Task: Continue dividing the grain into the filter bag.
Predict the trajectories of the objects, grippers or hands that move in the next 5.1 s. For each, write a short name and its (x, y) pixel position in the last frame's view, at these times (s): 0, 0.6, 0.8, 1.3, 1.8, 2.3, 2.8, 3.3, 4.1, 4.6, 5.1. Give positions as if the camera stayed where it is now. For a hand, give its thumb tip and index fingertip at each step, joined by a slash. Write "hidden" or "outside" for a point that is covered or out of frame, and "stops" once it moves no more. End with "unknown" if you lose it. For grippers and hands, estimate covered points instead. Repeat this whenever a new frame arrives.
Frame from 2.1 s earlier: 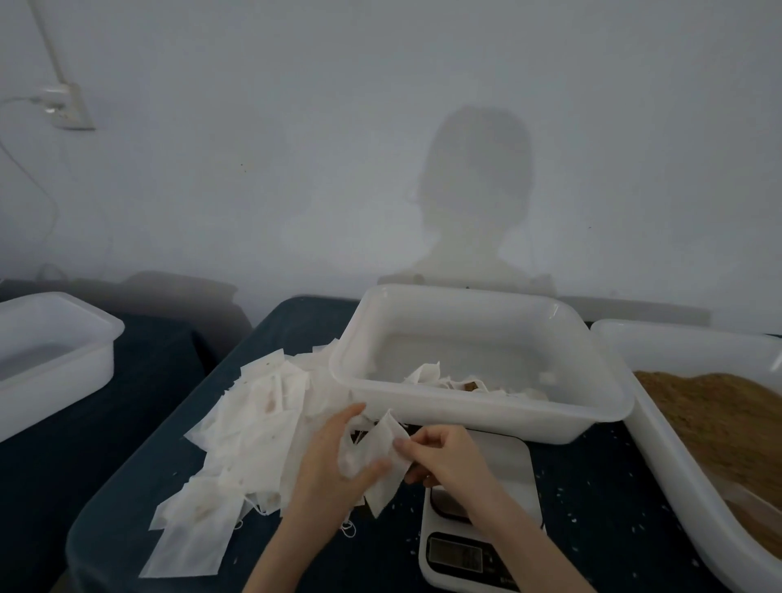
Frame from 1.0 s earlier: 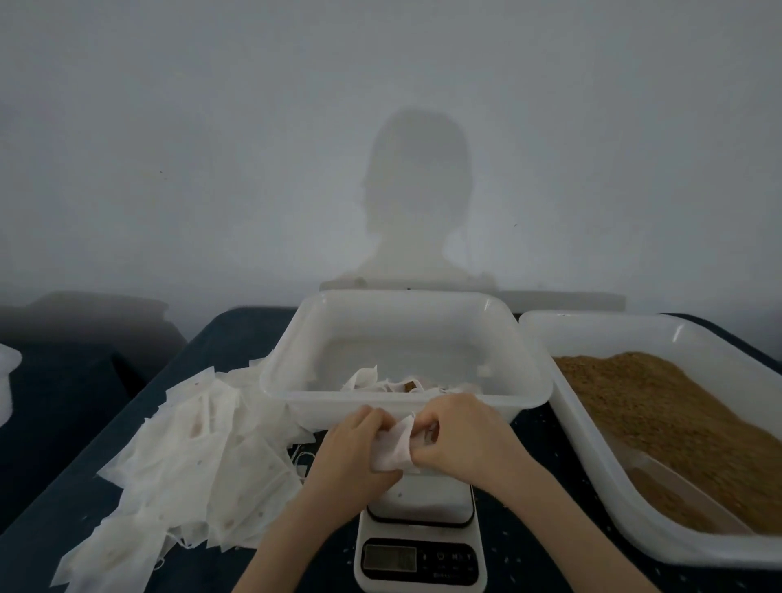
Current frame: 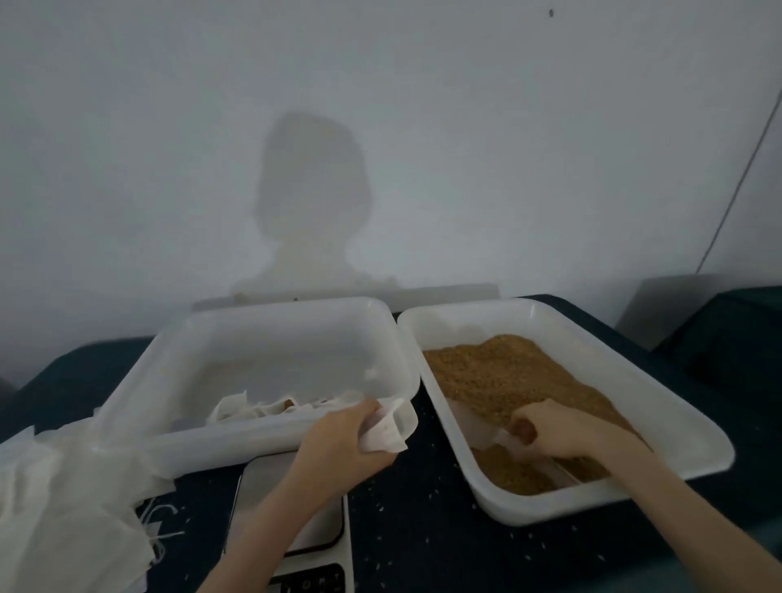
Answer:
white drawstring filter bag: (386, 427) (390, 431) (387, 432) (380, 433) (377, 427) (334, 427) (314, 431) (314, 439) (313, 423) (314, 410) (329, 399)
clear plastic scoop: (491, 434) (533, 437) (524, 449) (524, 446) (487, 390) (406, 401) (366, 409) (356, 408) (352, 382) (324, 358) (340, 352)
left hand: (395, 447)/(375, 440) (401, 452)/(391, 438) (399, 452)/(389, 440) (390, 454)/(376, 448) (393, 448)/(373, 437) (360, 446)/(338, 417) (344, 438)/(329, 396) (345, 451)/(319, 402) (343, 437)/(316, 374) (346, 417)/(328, 383) (355, 401)/(314, 359)
right hand: (507, 457)/(507, 439) (568, 414)/(562, 421) (553, 427)/(532, 431) (579, 438)/(540, 430) (538, 398)/(507, 380) (458, 399)/(433, 378) (422, 398)/(393, 382) (411, 391)/(380, 377) (412, 328)/(358, 326) (368, 282)/(334, 301) (377, 286)/(335, 292)

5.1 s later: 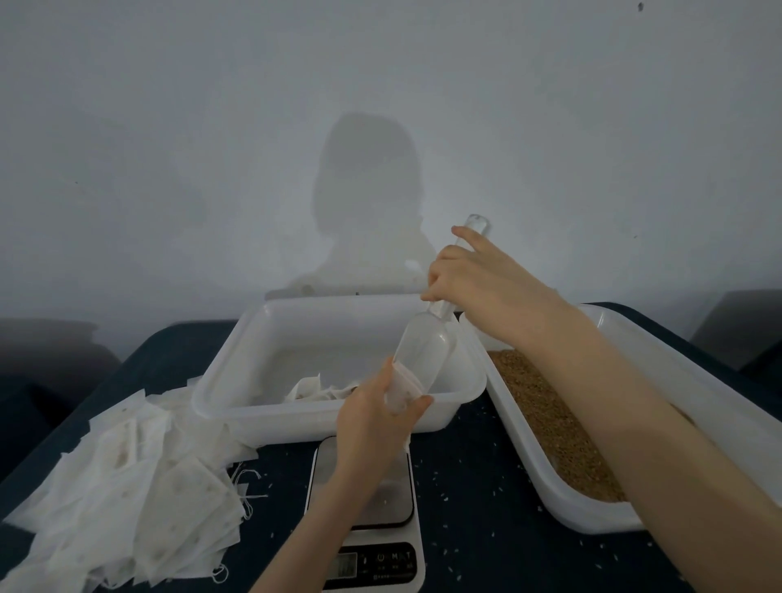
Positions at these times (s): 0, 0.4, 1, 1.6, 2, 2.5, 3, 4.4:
white drawstring filter bag: (402, 389) (390, 409) (367, 452) (353, 459) (349, 460) (349, 460) (327, 456) (430, 413)
clear plastic scoop: (428, 344) (426, 368) (527, 373) (556, 433) (555, 436) (554, 443) (554, 443) (548, 423)
left hand: (428, 392)/(388, 350) (412, 420)/(388, 370) (368, 445)/(367, 442) (328, 475)/(327, 437) (282, 454)/(291, 444) (293, 454)/(298, 445) (316, 451)/(314, 430) (442, 438)/(439, 408)
right hand: (459, 284)/(416, 288) (481, 318)/(430, 321) (566, 400)/(553, 381) (560, 440)/(578, 438) (458, 390)/(455, 399) (365, 441)/(372, 454) (333, 432)/(347, 441) (566, 451)/(582, 438)

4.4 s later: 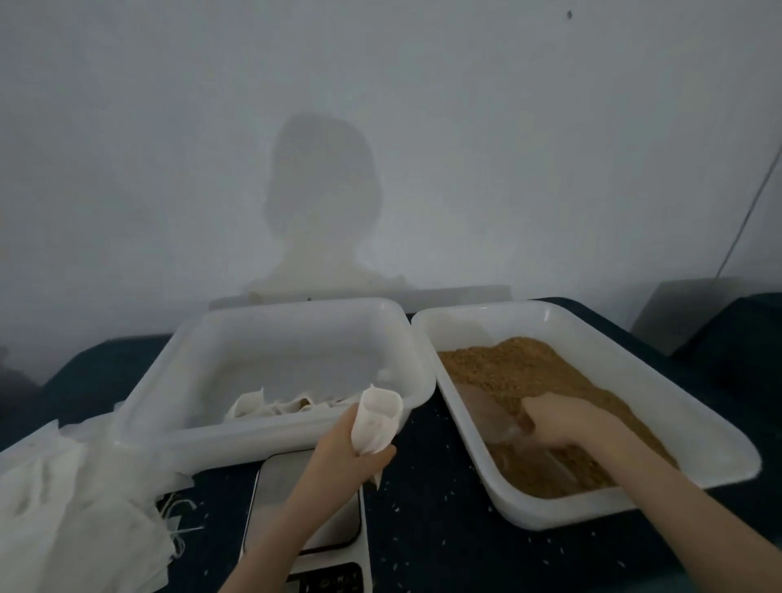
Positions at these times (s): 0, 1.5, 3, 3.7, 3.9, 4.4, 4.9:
white drawstring filter bag: (376, 422) (390, 414) (368, 428) (369, 422) (374, 424) (379, 412) (370, 401)
clear plastic scoop: (495, 422) (483, 385) (440, 400) (419, 386) (421, 384) (410, 359) (398, 348)
left hand: (389, 447)/(384, 416) (405, 435)/(398, 406) (389, 451)/(376, 413) (392, 436)/(380, 425) (395, 436)/(379, 420) (400, 421)/(399, 424) (395, 404)/(389, 393)
right hand: (514, 448)/(530, 433) (537, 397)/(512, 386) (500, 396)/(467, 382) (488, 368)/(442, 366) (486, 362)/(440, 361) (467, 308)/(416, 320) (455, 290)/(403, 302)

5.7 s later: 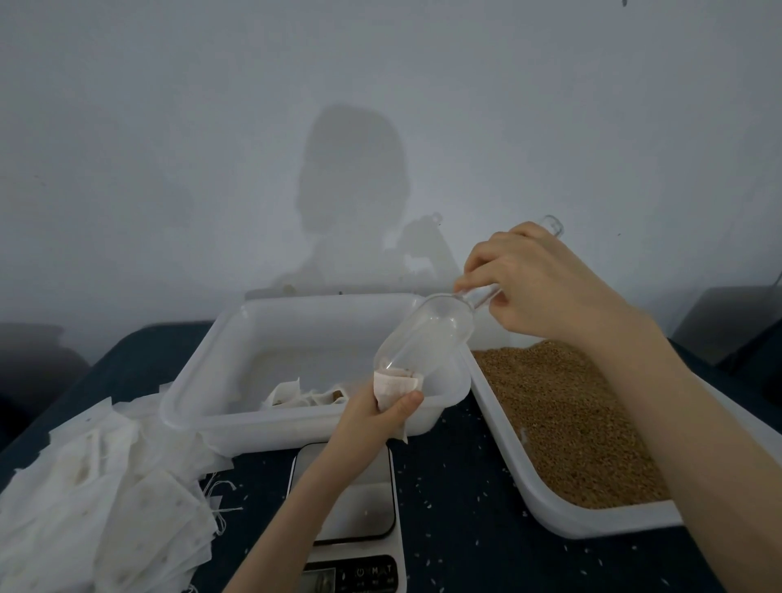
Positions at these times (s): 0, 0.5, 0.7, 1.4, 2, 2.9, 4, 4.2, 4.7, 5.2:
white drawstring filter bag: (396, 391) (393, 393) (386, 397) (366, 446) (330, 465) (331, 480) (314, 480) (304, 437) (274, 393) (241, 400)
clear plastic scoop: (431, 333) (440, 338) (474, 336) (538, 416) (540, 427) stops
left hand: (419, 391)/(420, 384) (413, 393)/(415, 390) (408, 398)/(402, 405) (368, 437)/(373, 434) (345, 483)/(336, 439) (255, 494)/(258, 473) (277, 501)/(275, 473) (315, 430)/(313, 386) (249, 377)/(259, 371) (213, 402)/(226, 400)
right hand: (500, 295)/(454, 293) (511, 314)/(467, 300) (529, 350)/(504, 325) (563, 420)/(575, 429) (356, 483)/(352, 464) (386, 503)/(375, 479) (310, 466)/(305, 467) (316, 411)/(305, 404) (270, 380)/(268, 377) (271, 415)/(262, 415)

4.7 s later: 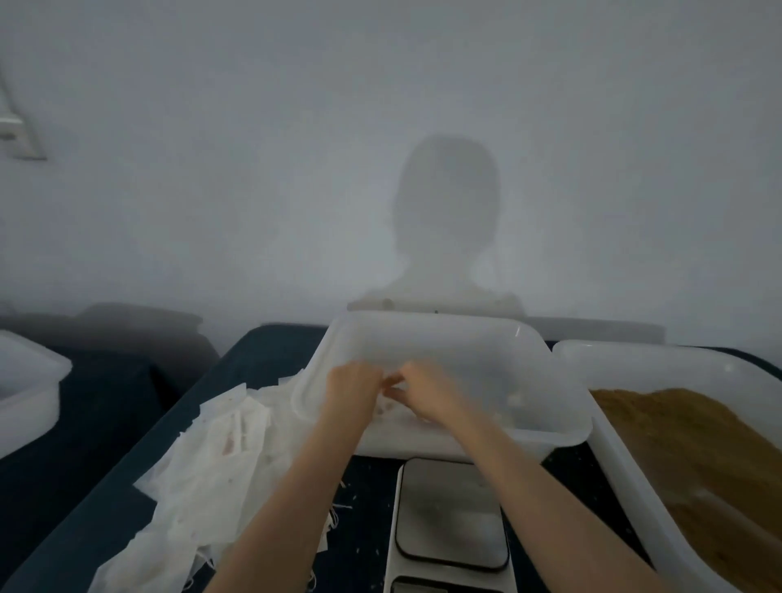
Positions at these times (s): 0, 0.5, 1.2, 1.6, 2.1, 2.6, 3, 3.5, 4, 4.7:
white drawstring filter bag: (384, 401) (358, 404) stops
white drawstring filter bag: hidden hidden (309, 500) (310, 468) (310, 490) (325, 512) (382, 465) (453, 470) (482, 464) (478, 482)
left hand: (364, 383)/(371, 378) (338, 401)/(345, 402) (313, 476)/(318, 480) (307, 491)/(311, 472) (310, 478)/(318, 464) (313, 501)/(316, 494) (374, 489)/(376, 482) (452, 490)/(443, 501) (507, 495)/(484, 425) (472, 509)/(475, 471)
right hand: (383, 388)/(379, 385) (391, 423)/(380, 421) (385, 520)/(363, 522) (377, 512)/(360, 497) (355, 506)/(341, 488) (370, 509)/(353, 502) (403, 458)/(391, 493) (472, 474)/(463, 457) (488, 474)/(478, 461) (472, 488)/(470, 474)

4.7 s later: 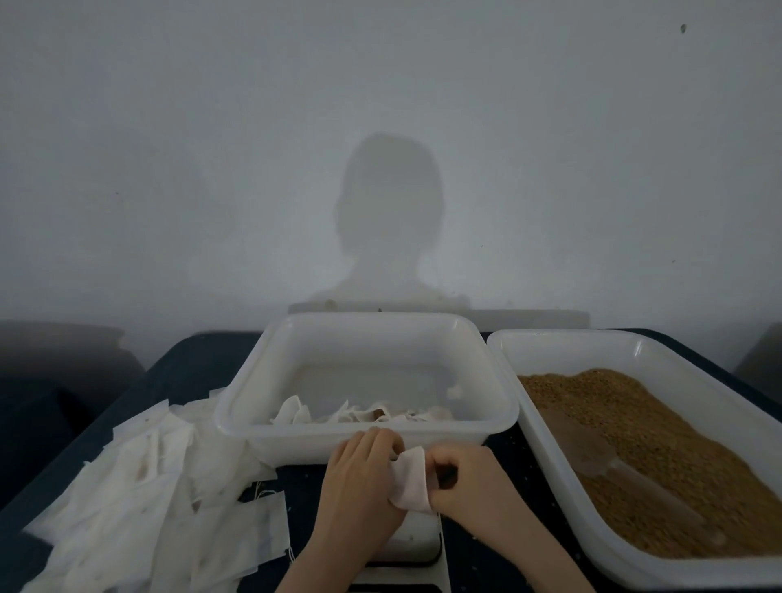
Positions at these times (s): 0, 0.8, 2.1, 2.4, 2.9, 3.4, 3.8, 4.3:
clear plastic scoop: (599, 457) (599, 457) (591, 450) (616, 452) (631, 499) (635, 461) (644, 504) (630, 458)
white drawstring filter bag: (409, 479) (414, 464) (470, 453) (481, 450) (501, 449) (496, 438) (505, 413) (493, 425)
left hand: (406, 507)/(406, 468) (416, 482)/(410, 430) (462, 471)/(461, 472) (471, 468)/(479, 461) (491, 468)/(481, 465) (491, 456)/(488, 456) (496, 435)/(492, 431) (488, 445)/(479, 444)
right hand: (402, 486)/(402, 471) (418, 469)/(402, 447) (620, 487)/(613, 460) (682, 454)/(675, 474) (676, 493)/(662, 506) (700, 479)/(664, 465) (712, 489)/(671, 491) (700, 478)/(663, 463)

